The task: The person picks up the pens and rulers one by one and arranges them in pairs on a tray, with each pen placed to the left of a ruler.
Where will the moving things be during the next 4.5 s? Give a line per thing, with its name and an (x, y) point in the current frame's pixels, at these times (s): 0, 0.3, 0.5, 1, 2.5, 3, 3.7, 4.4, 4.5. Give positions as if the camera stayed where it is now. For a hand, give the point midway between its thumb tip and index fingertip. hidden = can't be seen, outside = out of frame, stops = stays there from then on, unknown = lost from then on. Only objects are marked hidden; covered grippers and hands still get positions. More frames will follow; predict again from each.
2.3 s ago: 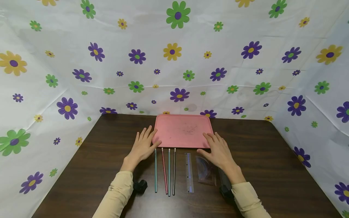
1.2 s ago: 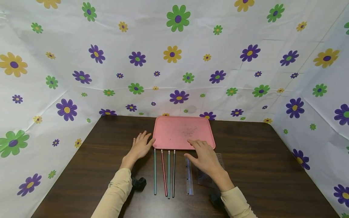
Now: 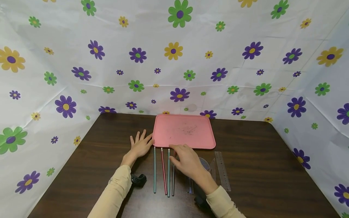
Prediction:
teal pencil: (155, 170) (155, 170) (155, 170) (155, 170) (155, 170) (156, 169) (162, 155) (164, 141) (164, 140)
right hand: (171, 153) (163, 155) (160, 156) (156, 159) (156, 164) (157, 162) (163, 148) (166, 137) (165, 136)

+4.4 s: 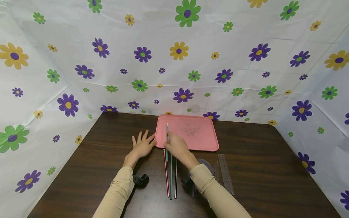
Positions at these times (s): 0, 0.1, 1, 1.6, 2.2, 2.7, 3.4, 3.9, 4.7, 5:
teal pencil: (167, 142) (167, 141) (164, 135) (161, 133) stops
right hand: (169, 138) (168, 137) (166, 136) (163, 135) (161, 137) (162, 135) (164, 138) (168, 143) (177, 153) (182, 157)

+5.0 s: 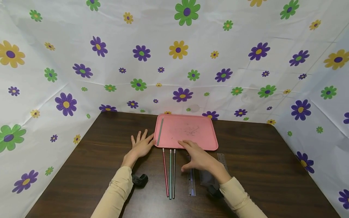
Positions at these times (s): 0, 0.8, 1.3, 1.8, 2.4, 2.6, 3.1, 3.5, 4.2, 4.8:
small clear bluish ruler: (191, 176) (191, 176) (192, 176) (191, 176) (190, 176) (189, 175) (187, 171) (186, 165) (183, 157) (179, 149)
right hand: (181, 156) (188, 168) (187, 168) (186, 168) (185, 165) (185, 163) (186, 156) (186, 152) (184, 144) (180, 141)

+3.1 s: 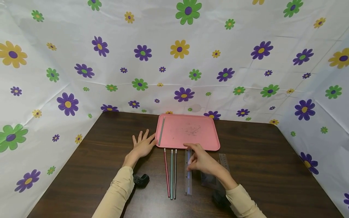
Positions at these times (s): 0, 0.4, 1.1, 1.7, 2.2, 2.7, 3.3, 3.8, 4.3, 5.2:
small clear bluish ruler: (189, 171) (187, 165) (185, 158) (180, 149) (178, 143) (174, 138) (171, 134) (169, 133) (167, 134) (166, 134)
right hand: (187, 157) (187, 152) (186, 144) (182, 141) (180, 136) (176, 134) (173, 131) (171, 133) (170, 135) (167, 137)

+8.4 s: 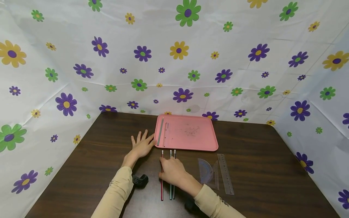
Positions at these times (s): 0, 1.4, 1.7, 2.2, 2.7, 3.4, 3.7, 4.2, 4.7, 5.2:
red pencil: (162, 174) (164, 170) (165, 163) (168, 155) (172, 148) (175, 141) (177, 141) (176, 139) stops
right hand: (162, 168) (163, 161) (165, 157) (168, 150) (173, 144) (178, 137) (179, 137) (177, 137) (176, 136) (177, 134)

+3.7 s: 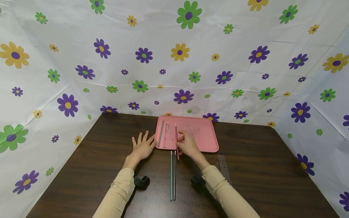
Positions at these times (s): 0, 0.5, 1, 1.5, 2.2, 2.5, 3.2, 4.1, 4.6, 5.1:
red pencil: (177, 142) (177, 140) (176, 138) (176, 137) (175, 135) stops
right hand: (179, 138) (178, 138) (177, 137) (177, 135) (176, 134) (175, 134) (175, 135) (174, 139) (177, 147) (186, 155)

